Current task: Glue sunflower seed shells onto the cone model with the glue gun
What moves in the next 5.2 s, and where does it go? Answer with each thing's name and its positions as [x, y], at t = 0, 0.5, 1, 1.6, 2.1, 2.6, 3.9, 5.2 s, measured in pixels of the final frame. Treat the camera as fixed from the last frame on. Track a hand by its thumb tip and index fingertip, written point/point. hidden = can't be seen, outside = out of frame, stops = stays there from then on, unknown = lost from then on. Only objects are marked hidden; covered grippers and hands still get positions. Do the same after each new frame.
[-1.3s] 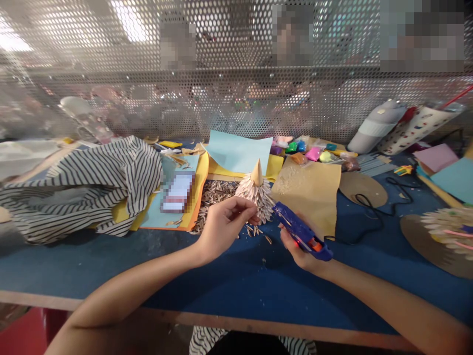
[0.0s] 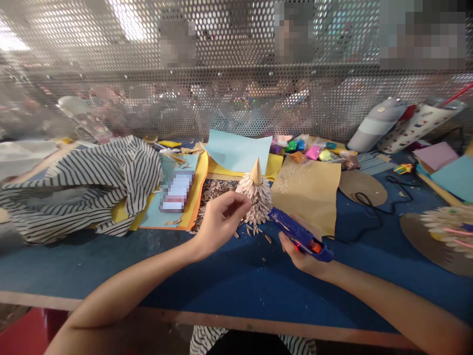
blue hot glue gun: [297, 234] [296, 233] [294, 218] [289, 209] [286, 205] stops
sunflower seed shell: [251, 203] [249, 201] [245, 194] [253, 189] [254, 188] [255, 189] hidden hidden
left hand: [249, 204]/[248, 210] [248, 203]/[247, 209] [242, 194]/[245, 198] [251, 192]/[254, 197] [250, 195]/[258, 192] [250, 195]/[259, 193] [250, 192]/[250, 186] [247, 193]/[256, 194]
right hand: [280, 231]/[289, 248] [278, 229]/[288, 242] [277, 217]/[280, 218] [270, 214]/[278, 207] [266, 213]/[273, 205] [266, 214]/[272, 201] [266, 214]/[273, 204] [265, 213]/[273, 206]

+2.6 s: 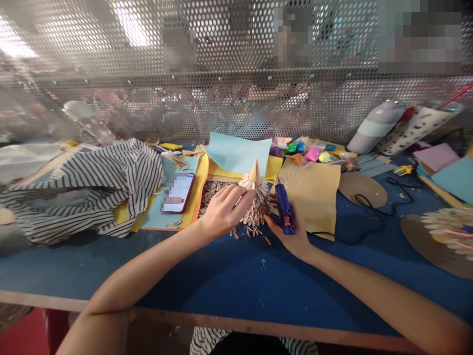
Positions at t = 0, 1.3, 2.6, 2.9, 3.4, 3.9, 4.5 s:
left hand: [250, 197]/[258, 195] [249, 194]/[249, 188] [247, 194]/[255, 195] [248, 194]/[255, 193] [247, 194]/[257, 191] [250, 193]/[256, 193] [250, 194]/[252, 192]

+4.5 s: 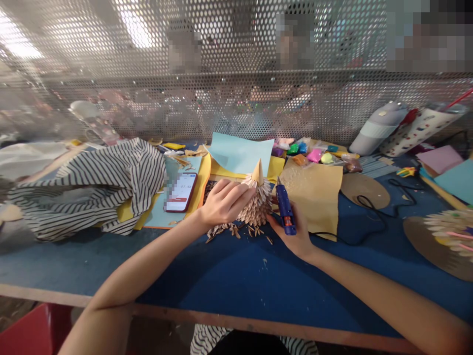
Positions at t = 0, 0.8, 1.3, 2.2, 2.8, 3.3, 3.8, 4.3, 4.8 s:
left hand: [253, 193]/[255, 192] [231, 191]/[237, 186] [196, 208]/[206, 205] [205, 210]/[210, 209] [217, 207]/[220, 206] [211, 211]/[218, 209] [214, 216]/[220, 211] [213, 214]/[219, 214] [218, 206]/[218, 207]

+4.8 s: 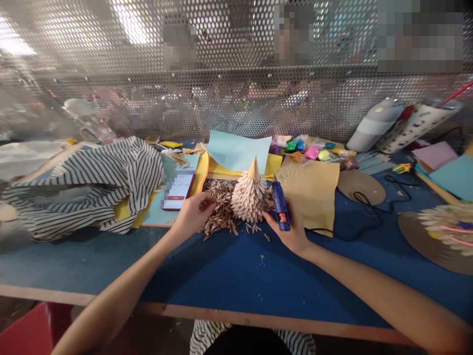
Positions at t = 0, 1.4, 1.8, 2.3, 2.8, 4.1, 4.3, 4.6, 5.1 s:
blue hot glue gun: [280, 205] [286, 228] [295, 226] [285, 237] [284, 236] [281, 237] [281, 235] [281, 235] [290, 230]
sunflower seed shell: [217, 202] [242, 203] [242, 201] [244, 206] [245, 206] [244, 206] [242, 205] [243, 205] [240, 200]
left hand: [215, 204]/[216, 205] [238, 205]/[239, 206] [237, 203]/[238, 205] [241, 207]/[241, 209] [242, 207]/[241, 213] [242, 206]/[240, 212] [241, 206]/[238, 210] [243, 206]/[239, 212] [236, 201]/[235, 207]
right hand: [264, 212]/[271, 201] [273, 227]/[276, 225] [278, 223]/[282, 220] [273, 235]/[276, 237] [272, 232]/[278, 239] [271, 236]/[274, 238] [271, 234]/[275, 238] [271, 234]/[274, 237] [275, 225]/[277, 223]

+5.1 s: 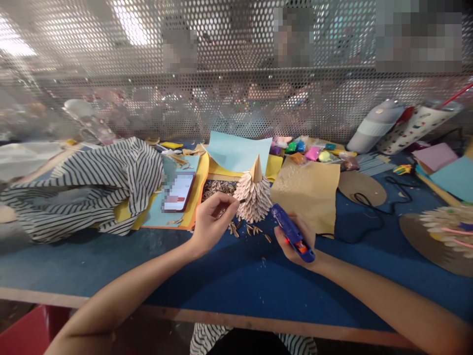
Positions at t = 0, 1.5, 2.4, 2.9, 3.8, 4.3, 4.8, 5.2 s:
blue hot glue gun: [291, 232] [283, 211] stops
sunflower seed shell: [241, 201] [252, 184] hidden hidden hidden hidden hidden hidden
left hand: [237, 202]/[236, 208] [245, 190]/[257, 189] [246, 187]/[253, 182] stops
right hand: [276, 227]/[278, 225] [268, 212]/[273, 202] stops

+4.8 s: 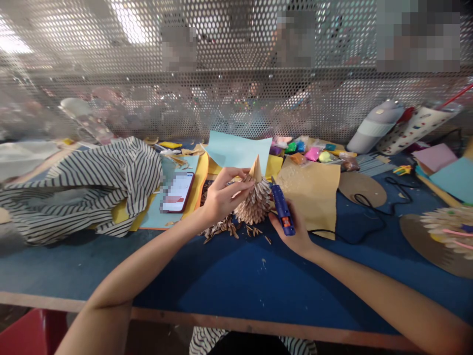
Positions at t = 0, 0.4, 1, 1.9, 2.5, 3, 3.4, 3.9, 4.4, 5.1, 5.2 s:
left hand: [250, 186]/[255, 186] [250, 187]/[255, 186] [250, 186]/[254, 188] [249, 186]/[254, 186] [249, 186]/[254, 186] [248, 185]/[254, 184] [250, 188]/[255, 184] [248, 187]/[254, 185] [248, 187]/[254, 185] [249, 190]/[253, 178] [245, 187]/[249, 174]

